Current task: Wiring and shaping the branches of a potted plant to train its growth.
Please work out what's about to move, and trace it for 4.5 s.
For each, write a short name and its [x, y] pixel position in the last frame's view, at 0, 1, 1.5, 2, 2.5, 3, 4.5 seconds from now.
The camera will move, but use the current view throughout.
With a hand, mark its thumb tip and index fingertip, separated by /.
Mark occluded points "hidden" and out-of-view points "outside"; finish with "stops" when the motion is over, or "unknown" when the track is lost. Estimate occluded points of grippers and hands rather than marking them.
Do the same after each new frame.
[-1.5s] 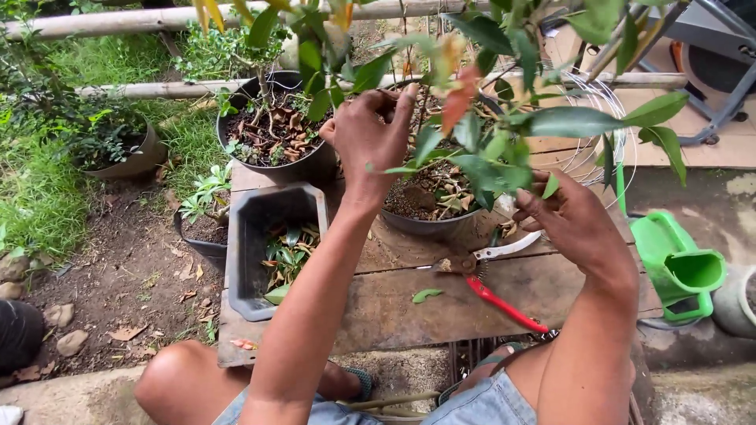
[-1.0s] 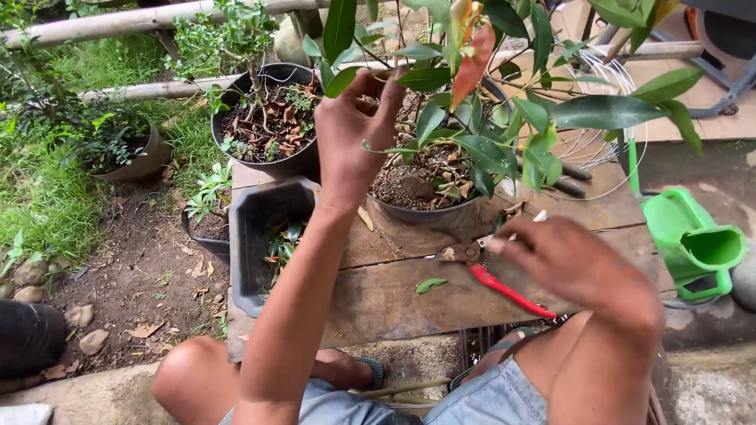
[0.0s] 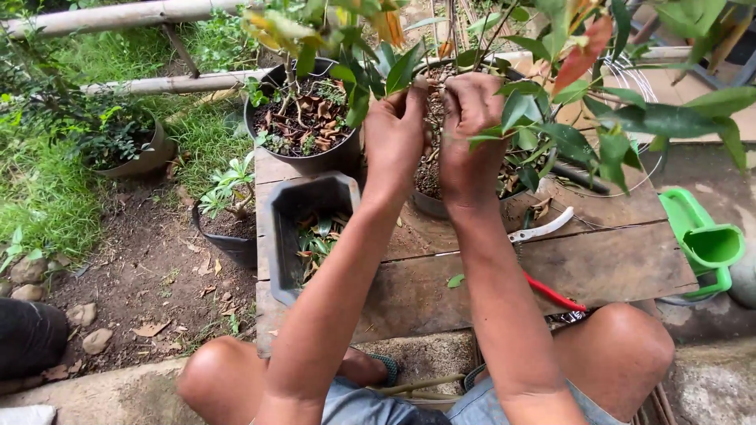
leafy plant in round dark pot: [472, 128] [487, 120] [484, 120] [481, 117] [478, 118] stops
left hand: [423, 79]/[427, 110] [403, 81]/[397, 72] [406, 62]/[397, 52] [381, 80]/[390, 61] [385, 76]/[390, 67] [386, 88]/[375, 73] [392, 66]/[375, 39]
right hand: [451, 92]/[444, 81] [455, 87]/[463, 71] [450, 86]/[452, 71] [444, 87]/[435, 75] [446, 84]/[436, 65] [421, 238]/[417, 214] [514, 185]/[521, 153]

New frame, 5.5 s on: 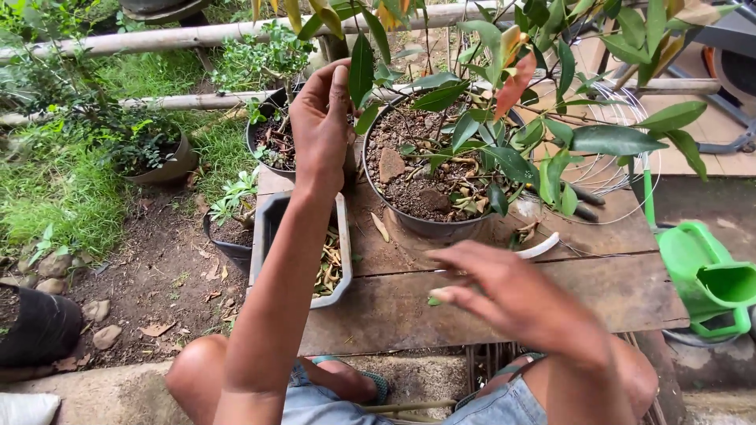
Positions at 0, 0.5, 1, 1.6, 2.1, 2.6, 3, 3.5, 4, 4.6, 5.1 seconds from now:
left hand: [345, 77]/[352, 64] [366, 73]/[365, 63] [372, 59]/[371, 63] [359, 74]/[369, 93] [358, 79]/[374, 88] [355, 82]/[364, 86] [346, 76]/[348, 80] [368, 72]/[374, 77] [368, 77]/[374, 90] [363, 87]/[372, 92] [358, 163]/[344, 144]
right hand: [440, 296]/[427, 250] [400, 147]/[397, 128] [414, 103]/[408, 95] [418, 106]/[410, 93] [417, 108]/[412, 96] [424, 121]/[412, 111] [417, 147]/[423, 132] [409, 117]/[413, 111] [408, 117]/[421, 99] [390, 156]/[416, 114] [528, 252]/[516, 271]

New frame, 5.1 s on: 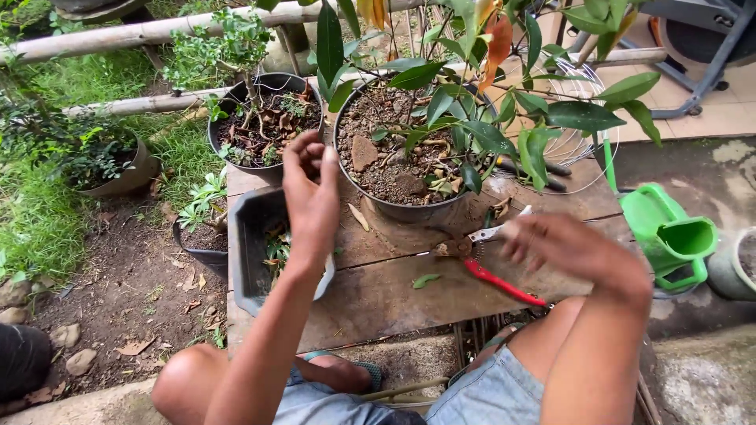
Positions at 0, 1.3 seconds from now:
left hand: [332, 151]/[315, 133] [344, 130]/[343, 127]
right hand: [506, 224]/[496, 244] [485, 142]/[493, 148]

